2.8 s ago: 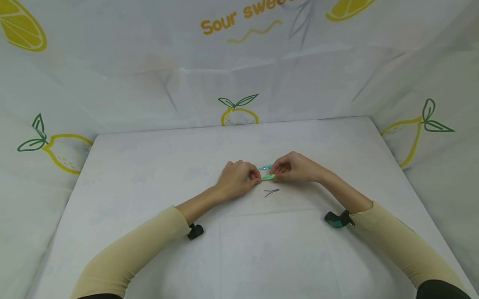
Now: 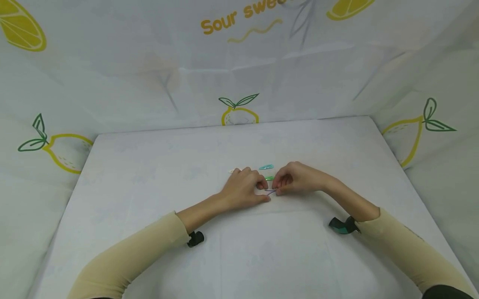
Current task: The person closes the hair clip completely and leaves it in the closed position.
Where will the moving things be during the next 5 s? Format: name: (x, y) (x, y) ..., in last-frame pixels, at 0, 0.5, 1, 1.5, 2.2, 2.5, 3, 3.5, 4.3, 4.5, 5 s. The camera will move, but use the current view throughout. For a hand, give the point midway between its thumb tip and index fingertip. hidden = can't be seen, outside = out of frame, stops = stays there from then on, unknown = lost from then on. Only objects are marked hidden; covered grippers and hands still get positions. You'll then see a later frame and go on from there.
left hand: (273, 195) (273, 195) (273, 190) (272, 188) (270, 187) (271, 187) (272, 188) (270, 186) stops

